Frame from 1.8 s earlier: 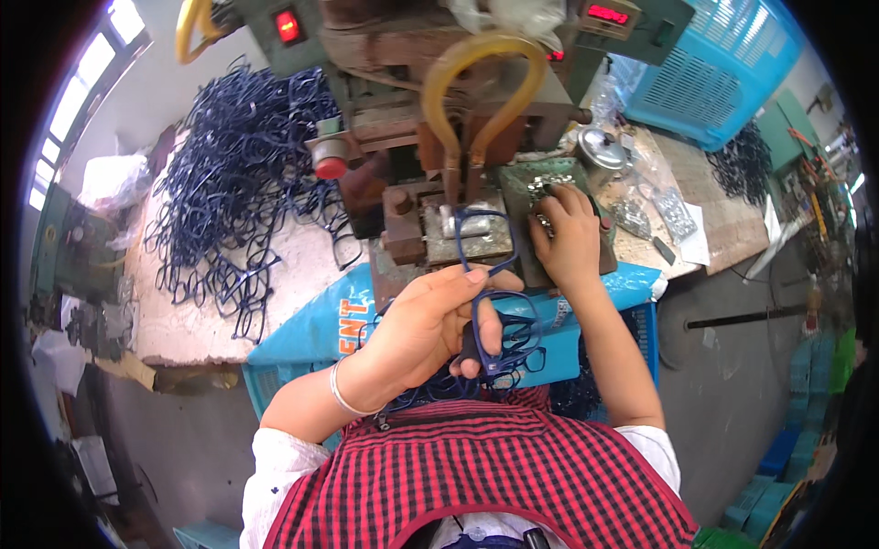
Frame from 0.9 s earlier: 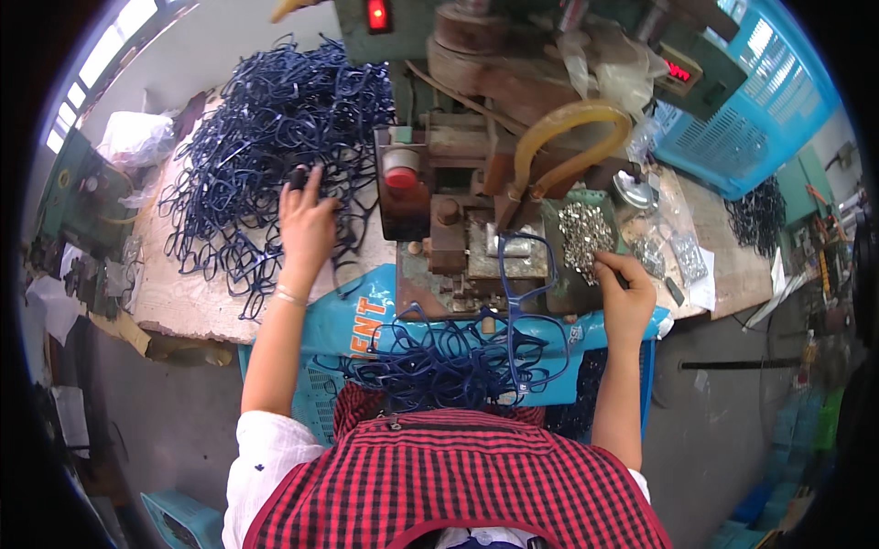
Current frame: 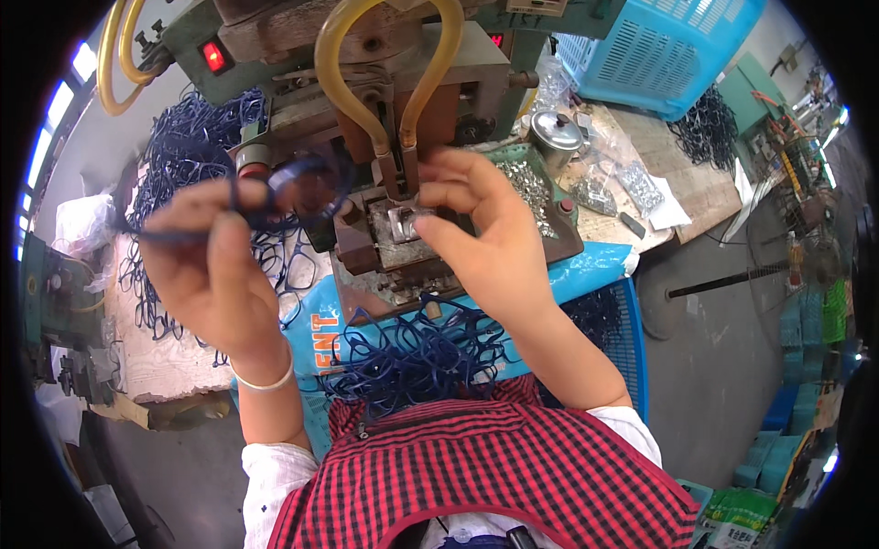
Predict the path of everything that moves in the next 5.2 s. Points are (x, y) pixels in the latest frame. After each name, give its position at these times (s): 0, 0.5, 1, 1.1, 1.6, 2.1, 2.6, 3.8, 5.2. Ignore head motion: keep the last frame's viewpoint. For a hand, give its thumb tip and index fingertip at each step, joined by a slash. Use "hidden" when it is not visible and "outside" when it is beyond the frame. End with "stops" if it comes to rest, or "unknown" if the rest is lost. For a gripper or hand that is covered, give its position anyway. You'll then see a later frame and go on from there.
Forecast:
blue eyeglass frame: (240, 203) (456, 270) (441, 301) (441, 301) (441, 301) (441, 301) hidden hidden hidden
blue eyeglass frame: hidden hidden hidden hidden hidden (258, 185) (456, 276) (453, 293) hidden
left hand: (238, 223)/(218, 213) (430, 296)/(436, 300) (234, 210)/(224, 204) (262, 214)/(247, 209) (232, 220)/(234, 223) (209, 206)/(194, 193) (428, 308)/(427, 311) (230, 203)/(230, 212) (223, 202)/(203, 175)
right hand: (425, 222)/(433, 162) (525, 208)/(525, 201) (491, 190)/(493, 184) (478, 188)/(479, 180) (466, 213)/(464, 187) (409, 208)/(429, 144) (519, 211)/(525, 194) (513, 221)/(509, 210) (411, 210)/(434, 157)

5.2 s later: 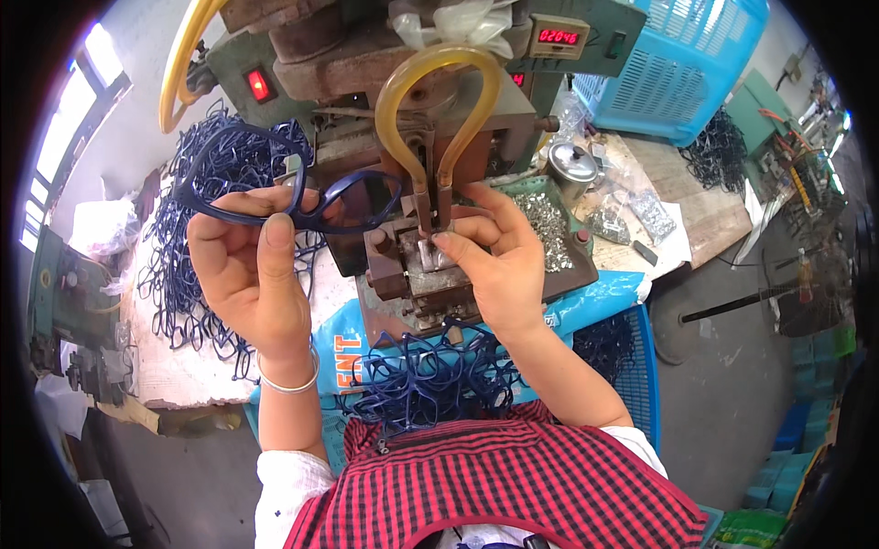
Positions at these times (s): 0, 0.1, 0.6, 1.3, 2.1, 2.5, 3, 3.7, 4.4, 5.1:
blue eyeglass frame: (295, 199) (292, 190) (475, 310) (458, 315) (458, 315) (458, 315) hidden hidden hidden hidden
blue eyeglass frame: hidden hidden hidden hidden (306, 285) (273, 210) (476, 302) (473, 314) (473, 314) hidden
left hand: (265, 225)/(246, 197) (270, 218)/(248, 191) (451, 333)/(451, 334) (301, 339)/(304, 324) (292, 274)/(291, 274) (254, 233)/(241, 225) (457, 334)/(461, 329) (269, 255)/(261, 244) (269, 241)/(268, 256) (337, 277)/(360, 258)
right hand: (438, 239)/(459, 188) (439, 236)/(461, 186) (536, 222)/(539, 194) (538, 235)/(538, 228) (467, 230)/(472, 195) (438, 240)/(454, 182) (538, 240)/(539, 224) (534, 218)/(536, 210) (473, 232)/(477, 189) (474, 246)/(477, 196)

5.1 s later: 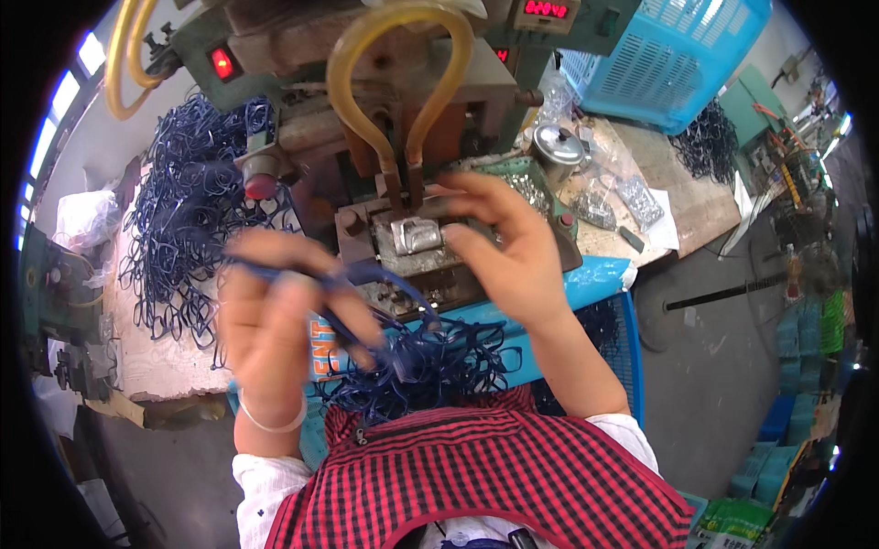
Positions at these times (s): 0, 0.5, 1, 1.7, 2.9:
blue eyeglass frame: (336, 295) (454, 299) (456, 301) (456, 301) hidden
blue eyeglass frame: hidden (276, 269) (276, 269) (275, 275) (447, 299)
left hand: (300, 264)/(326, 243) (430, 277)/(461, 299) (262, 250)/(252, 242) (265, 255)/(264, 257) (427, 343)/(427, 333)
right hand: (454, 229)/(458, 177) (522, 211)/(524, 208) (511, 208)/(512, 200) (432, 215)/(443, 176) (520, 219)/(526, 208)

